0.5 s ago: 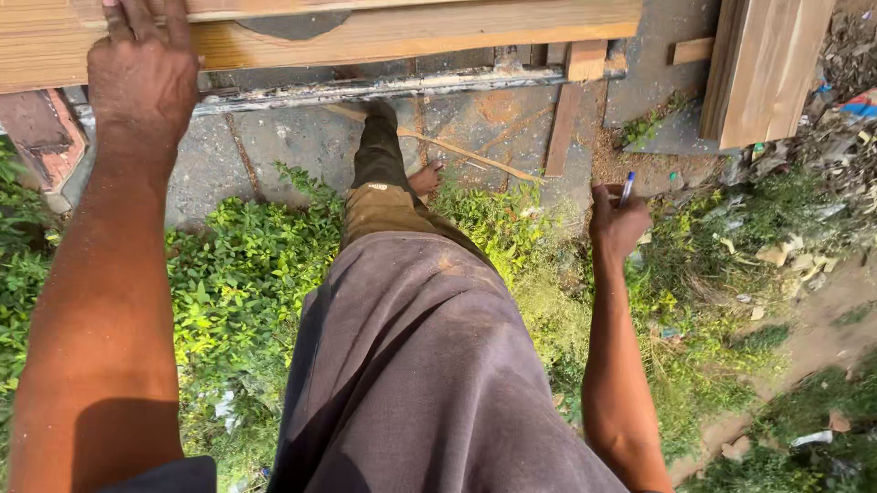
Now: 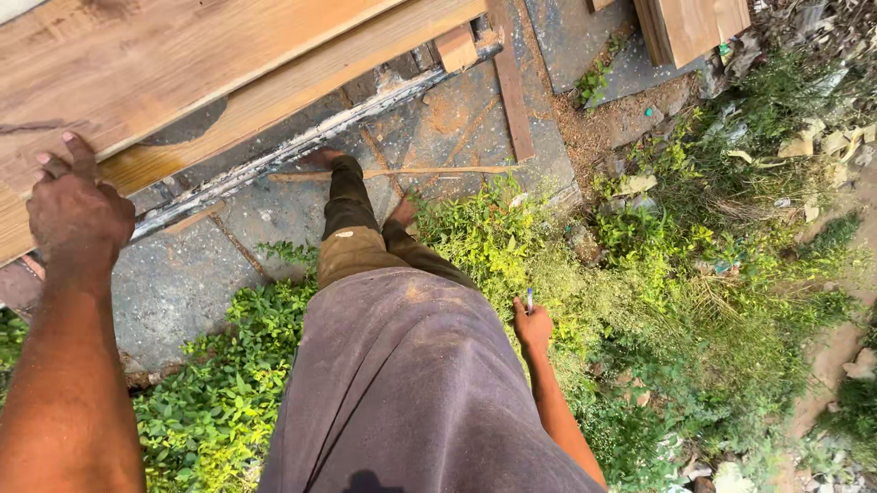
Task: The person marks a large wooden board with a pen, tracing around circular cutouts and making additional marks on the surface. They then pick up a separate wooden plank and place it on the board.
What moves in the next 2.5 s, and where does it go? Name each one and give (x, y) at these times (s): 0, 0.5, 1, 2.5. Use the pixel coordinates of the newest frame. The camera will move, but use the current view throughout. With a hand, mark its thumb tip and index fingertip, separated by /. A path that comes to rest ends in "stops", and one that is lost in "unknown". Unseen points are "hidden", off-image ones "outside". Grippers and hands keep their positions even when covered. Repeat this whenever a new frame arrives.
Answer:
white pen with blue cap: (529, 301) (533, 165) (548, 12) (510, 250)
wide wooden plank with dark streaks and a knot: (178, 52) (234, 44) (269, 61) (175, 72)
left hand: (110, 189)/(63, 127) (62, 178)/outside (99, 125)/(42, 110) (358, 70)/outside
right hand: (515, 299)/(513, 311) (512, 166)/(508, 177) (498, 44)/(529, 50) (498, 247)/(494, 259)

